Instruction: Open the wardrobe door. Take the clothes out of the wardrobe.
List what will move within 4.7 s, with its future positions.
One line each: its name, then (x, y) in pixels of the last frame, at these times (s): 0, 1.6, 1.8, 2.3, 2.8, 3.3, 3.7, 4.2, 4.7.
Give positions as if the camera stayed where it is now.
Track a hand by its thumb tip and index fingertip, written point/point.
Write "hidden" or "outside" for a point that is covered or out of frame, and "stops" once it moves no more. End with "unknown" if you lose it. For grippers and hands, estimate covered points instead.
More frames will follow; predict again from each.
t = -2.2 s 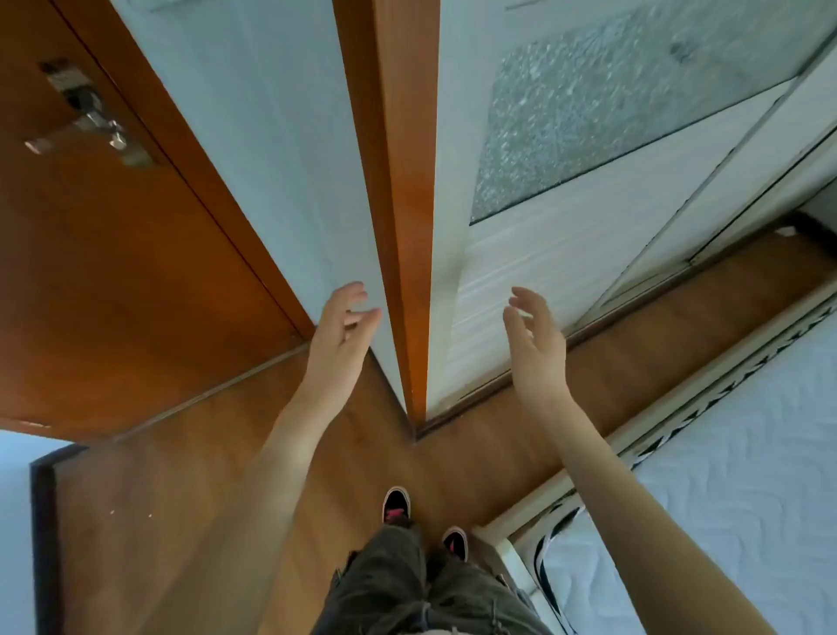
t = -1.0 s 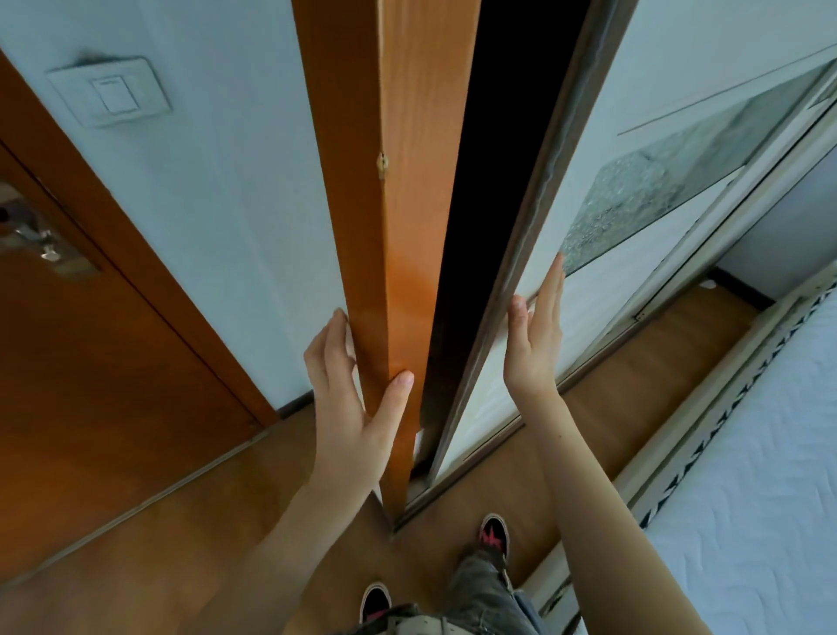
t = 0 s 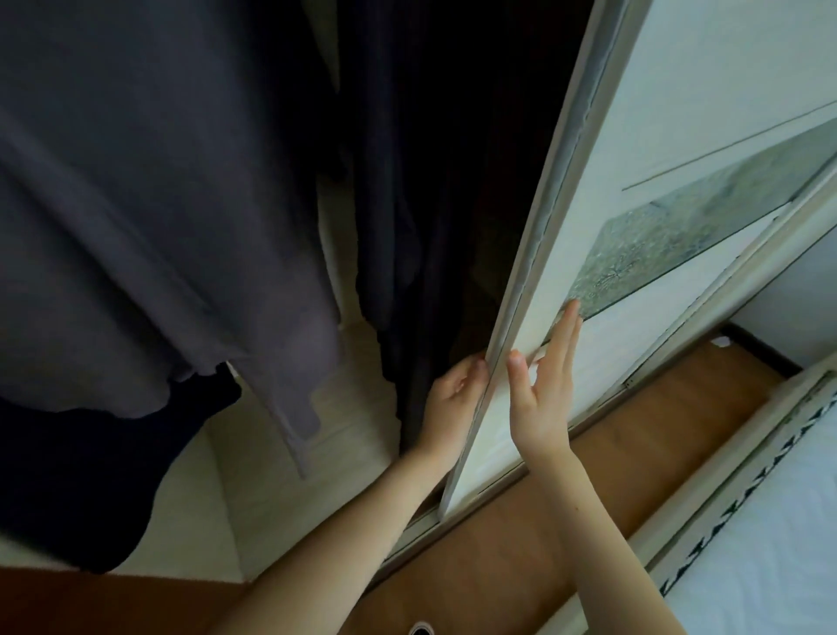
white sliding wardrobe door: (693, 223) (717, 327) stops
navy shorts on purple hanger: (92, 478) (92, 478) (92, 478) (92, 478) outside (83, 292) (257, 468) outside outside
gray-purple T-shirt on blue hanger: (157, 209) (157, 209) (157, 209) (160, 204) (247, 155) (290, 272) (333, 594) outside hidden
left hand: (484, 362)/(500, 362) (341, 392)/(358, 387) (28, 315)/(97, 277) outside outside outside (106, 492)/(127, 510) outside unknown
right hand: (516, 343)/(572, 306) (419, 364)/(393, 364) (243, 238)/(209, 246) outside outside outside (361, 434)/(327, 477) outside unknown

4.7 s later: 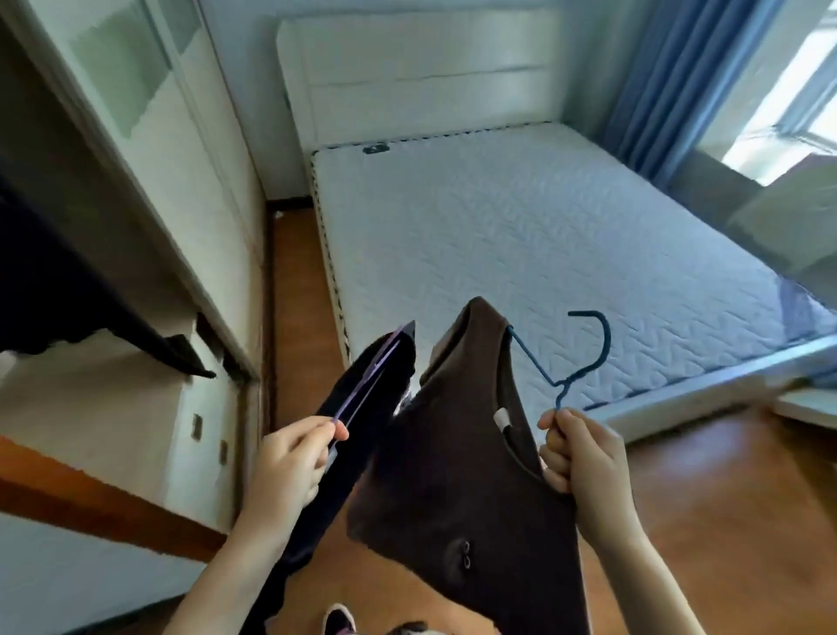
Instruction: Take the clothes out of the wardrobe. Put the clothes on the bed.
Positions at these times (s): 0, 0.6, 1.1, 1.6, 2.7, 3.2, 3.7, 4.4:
navy shorts on purple hanger: (337, 458) (698, 521) outside outside (736, 294) (687, 311) (711, 294) (741, 292)
gray-purple T-shirt on blue hanger: (477, 504) outside outside outside outside (785, 290) (822, 266) outside
left hand: (326, 423)/(344, 441) (760, 448)/(783, 473) outside outside (711, 222)/(713, 228) (662, 252)/(659, 253) (691, 238)/(686, 238) outside
right hand: (555, 417)/(542, 432) outside outside outside outside (738, 285)/(732, 284) (783, 267)/(780, 264) outside

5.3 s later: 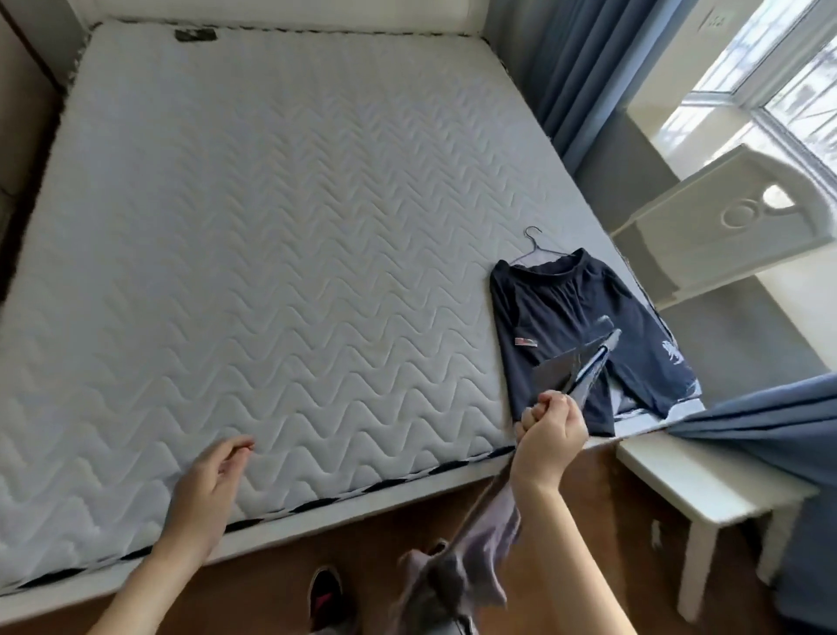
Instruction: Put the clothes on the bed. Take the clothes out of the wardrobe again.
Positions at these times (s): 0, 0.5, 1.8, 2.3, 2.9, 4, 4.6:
gray-purple T-shirt on blue hanger: (477, 543) (389, 365) (379, 342) (383, 312) (383, 312) hidden hidden
left hand: (245, 454)/(259, 446) (280, 322)/(275, 314) (278, 332)/(273, 318) (192, 335)/(210, 336) outside outside outside
right hand: (553, 401)/(542, 402) (398, 277)/(391, 275) (367, 246)/(362, 256) (316, 328)/(303, 343) (41, 617)/outside outside outside

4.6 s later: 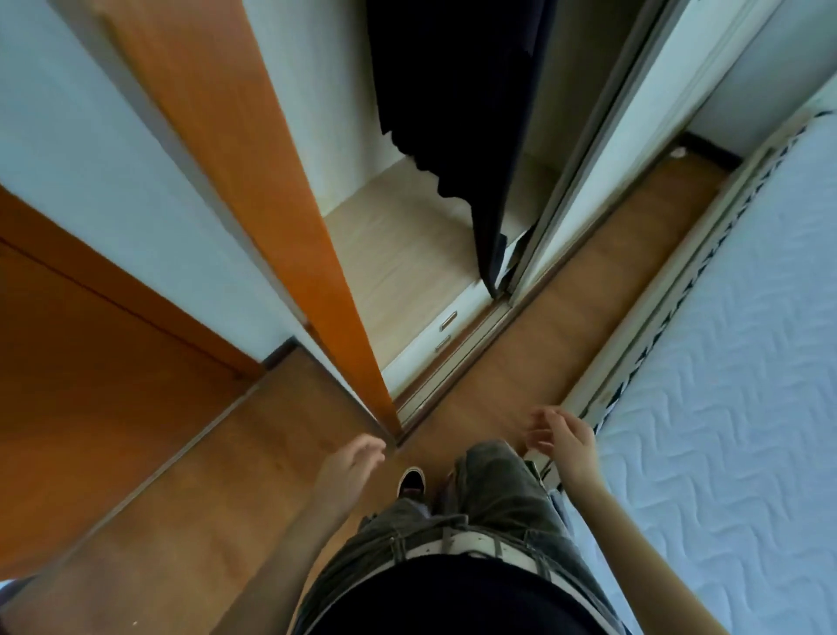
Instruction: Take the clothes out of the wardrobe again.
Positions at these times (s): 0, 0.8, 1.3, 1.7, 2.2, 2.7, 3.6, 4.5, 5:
black Li-Ning T-shirt on blue hanger: (438, 85) (438, 85) (438, 85) outside outside outside (536, 99) outside outside
black drawstring pants on purple hanger: (504, 157) (504, 157) (504, 157) outside outside outside (642, 280) outside outside
left hand: (380, 445)/(394, 451) (507, 96)/(525, 88) outside unknown
right hand: (548, 415)/(529, 421) (669, 75)/(648, 78) outside unknown

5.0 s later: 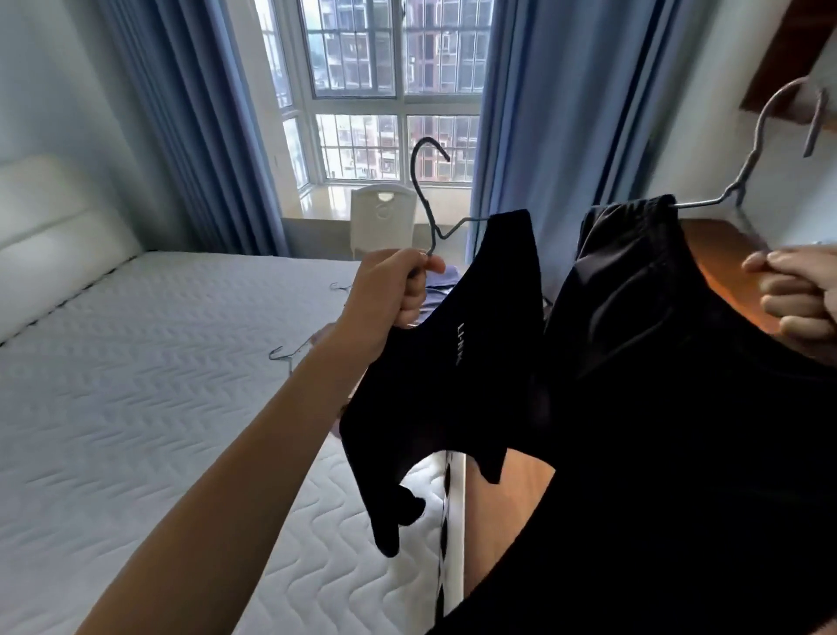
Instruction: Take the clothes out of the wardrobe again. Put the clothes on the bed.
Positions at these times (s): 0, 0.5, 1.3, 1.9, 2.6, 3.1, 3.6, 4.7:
black Li-Ning T-shirt on blue hanger: (438, 386) (430, 447) (268, 513) (260, 546) (352, 508) stops
black drawstring pants on purple hanger: (549, 460) (621, 476) (376, 502) (387, 528) (390, 507) (306, 540) (193, 585) (151, 484)
left hand: (419, 263)/(439, 273) (367, 346)/(374, 350) (209, 463)/(219, 466) (219, 498)/(219, 499) (146, 487)/(158, 480) outside/(30, 619) outside (46, 466)/(55, 456)

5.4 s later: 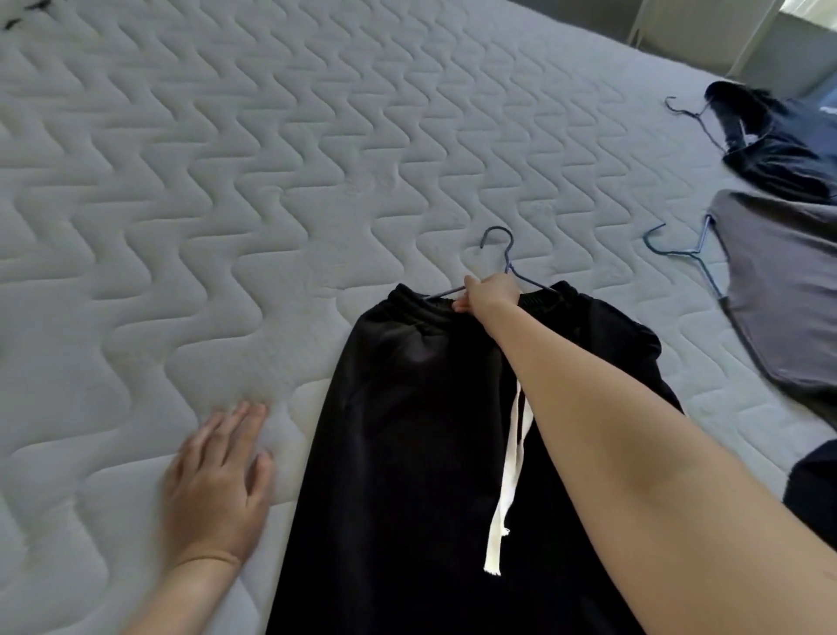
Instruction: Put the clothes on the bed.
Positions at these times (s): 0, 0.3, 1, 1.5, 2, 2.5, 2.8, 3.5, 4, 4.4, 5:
gray-purple T-shirt on blue hanger: (785, 288) (785, 288) (785, 288) (785, 288) (785, 288) (785, 288) (785, 288) (785, 288) (785, 288) (785, 288) (713, 351)
black Li-Ning T-shirt on blue hanger: (815, 491) (815, 491) (815, 491) (815, 491) (815, 491) (815, 491) (815, 491) (815, 491) (815, 491) outside outside
black drawstring pants on purple hanger: (471, 498) (641, 628) stops
right hand: (468, 276)/(463, 291) (598, 321)/(577, 324) unknown

